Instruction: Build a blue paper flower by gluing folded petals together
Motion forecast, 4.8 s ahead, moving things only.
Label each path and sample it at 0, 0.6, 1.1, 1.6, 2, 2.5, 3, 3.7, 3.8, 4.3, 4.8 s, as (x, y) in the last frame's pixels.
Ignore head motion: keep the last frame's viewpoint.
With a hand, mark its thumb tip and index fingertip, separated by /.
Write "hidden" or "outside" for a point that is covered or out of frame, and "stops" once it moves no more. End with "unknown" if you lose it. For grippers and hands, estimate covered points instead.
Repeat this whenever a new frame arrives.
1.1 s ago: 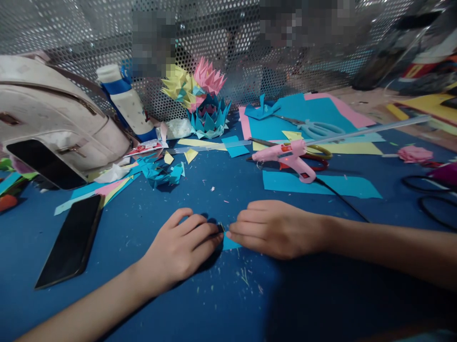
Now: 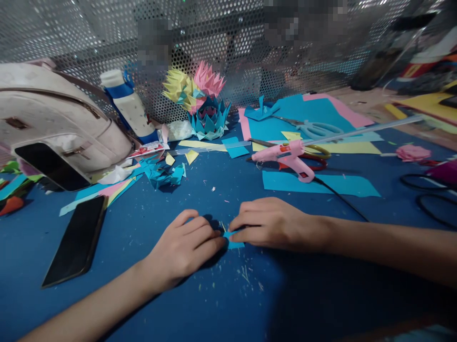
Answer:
small blue paper square: (233, 240) (231, 241) (230, 241) (230, 242) (230, 242) (223, 240) (233, 243) (225, 230) (225, 235) (234, 239) (234, 242)
left hand: (219, 243)/(226, 239) (217, 244)/(225, 241) (220, 246)/(226, 242) (219, 249)/(224, 245) (221, 278)/(230, 252) (220, 278)/(231, 255) (229, 259)/(228, 242) (215, 227)/(219, 233) (213, 227)/(222, 237) (218, 227)/(223, 219) (219, 235)/(227, 240)
right hand: (240, 237)/(233, 239) (242, 239)/(239, 242) (241, 243)/(245, 243) (241, 240)/(243, 243) (248, 260)/(242, 246) (233, 263)/(216, 237) (235, 241)/(244, 235) (237, 223)/(231, 227) (239, 222)/(230, 228) (233, 238)/(225, 221) (241, 229)/(239, 235)

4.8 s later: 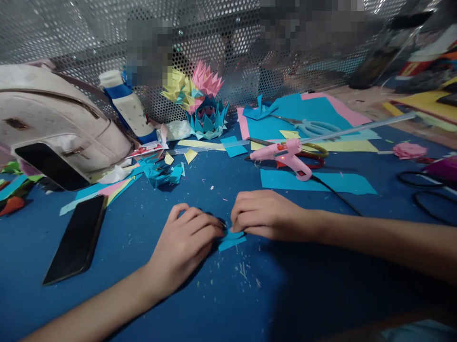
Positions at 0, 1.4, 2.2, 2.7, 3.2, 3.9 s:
left hand: (216, 232)/(225, 237) (220, 247)/(227, 244) (222, 249)/(228, 245) (219, 259)/(227, 244) (211, 258)/(224, 251) (222, 236)/(223, 236)
right hand: (239, 226)/(236, 232) (246, 235)/(241, 237) (245, 235)/(241, 236) (243, 252)/(234, 238) (244, 237)/(245, 236) (237, 231)/(233, 231)

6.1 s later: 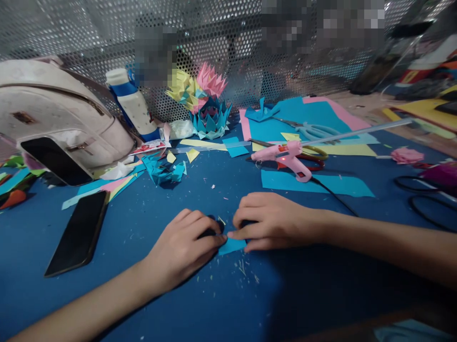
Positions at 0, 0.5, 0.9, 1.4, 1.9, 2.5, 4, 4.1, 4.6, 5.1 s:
small blue paper square: (231, 245) (231, 244) (228, 239) (224, 233) (225, 234) (230, 239) (229, 237) (230, 238) (236, 239) (235, 236)
left hand: (219, 243)/(229, 242) (221, 262)/(217, 244) (235, 249)/(223, 236) (219, 223)/(216, 226) (218, 227)/(218, 231) (213, 235)/(226, 236) (216, 264)/(225, 244) (214, 253)/(223, 244) (215, 249)/(228, 243) (219, 252)/(231, 244)
right hand: (243, 248)/(233, 238) (248, 241)/(248, 237) (233, 248)/(238, 234) (235, 238)/(251, 241) (237, 228)/(234, 225) (242, 227)/(229, 230) (246, 239)/(253, 239) (240, 235)/(250, 233) (239, 231)/(246, 232) (240, 225)/(252, 230)

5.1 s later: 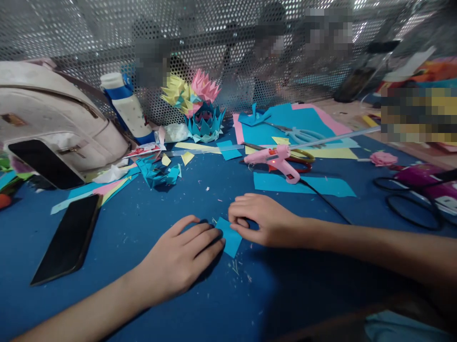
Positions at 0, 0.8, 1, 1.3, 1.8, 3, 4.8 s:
small blue paper square: (228, 237) (231, 241) (233, 244) (232, 247) (232, 248) (237, 252) (212, 218)
left hand: (213, 252)/(225, 244) (210, 248)/(224, 245) (211, 251)/(223, 248) (214, 264)/(225, 258) (214, 262)/(225, 255) (215, 254)/(231, 253) unknown
right hand: (233, 226)/(245, 230) (237, 230)/(235, 230) (241, 228)/(233, 238) (247, 247)/(238, 242) (239, 251)/(242, 240) (237, 242)/(234, 242) (212, 217)/(215, 214)

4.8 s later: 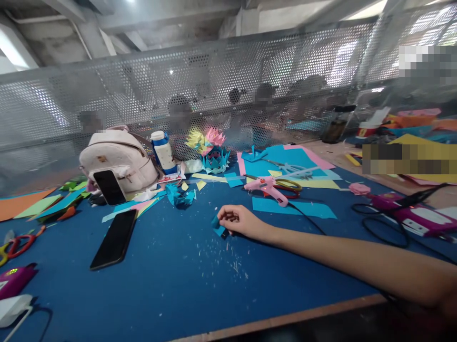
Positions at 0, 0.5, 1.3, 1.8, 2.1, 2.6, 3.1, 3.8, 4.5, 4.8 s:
right hand: (218, 223)/(220, 224) (218, 222)/(221, 222) (217, 219)/(222, 220) (217, 220)/(221, 223) (217, 218)/(218, 221) (217, 225)/(218, 221) (217, 225)/(224, 231) (216, 228)/(227, 233) (217, 222)/(222, 228) (217, 224)/(224, 229)

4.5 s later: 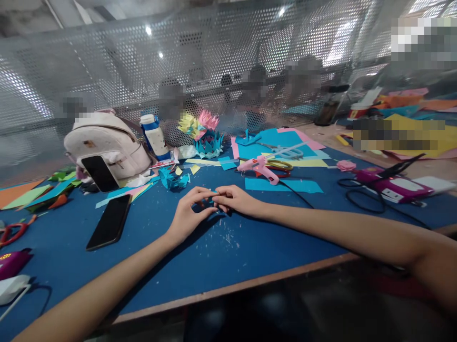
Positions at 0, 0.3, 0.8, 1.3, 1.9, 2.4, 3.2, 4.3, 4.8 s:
small blue paper square: (213, 199) (212, 197) (211, 195) (217, 199) (217, 208) (211, 195) (210, 196) (211, 200) (212, 204)
left hand: (218, 207)/(219, 195) (213, 201)/(217, 192) (207, 195)/(213, 202) (211, 200)/(214, 193) (214, 203)/(219, 201) (208, 192)/(207, 189) (210, 199)/(206, 192) (208, 203)/(209, 199) (204, 202)/(212, 201)
right hand: (210, 198)/(216, 204) (211, 199)/(218, 206) (210, 201)/(217, 208) (210, 206)/(215, 211) (219, 213)/(220, 222) (209, 188)/(216, 203) (215, 193)/(206, 190) (217, 201)/(213, 205) (218, 202)/(216, 209)

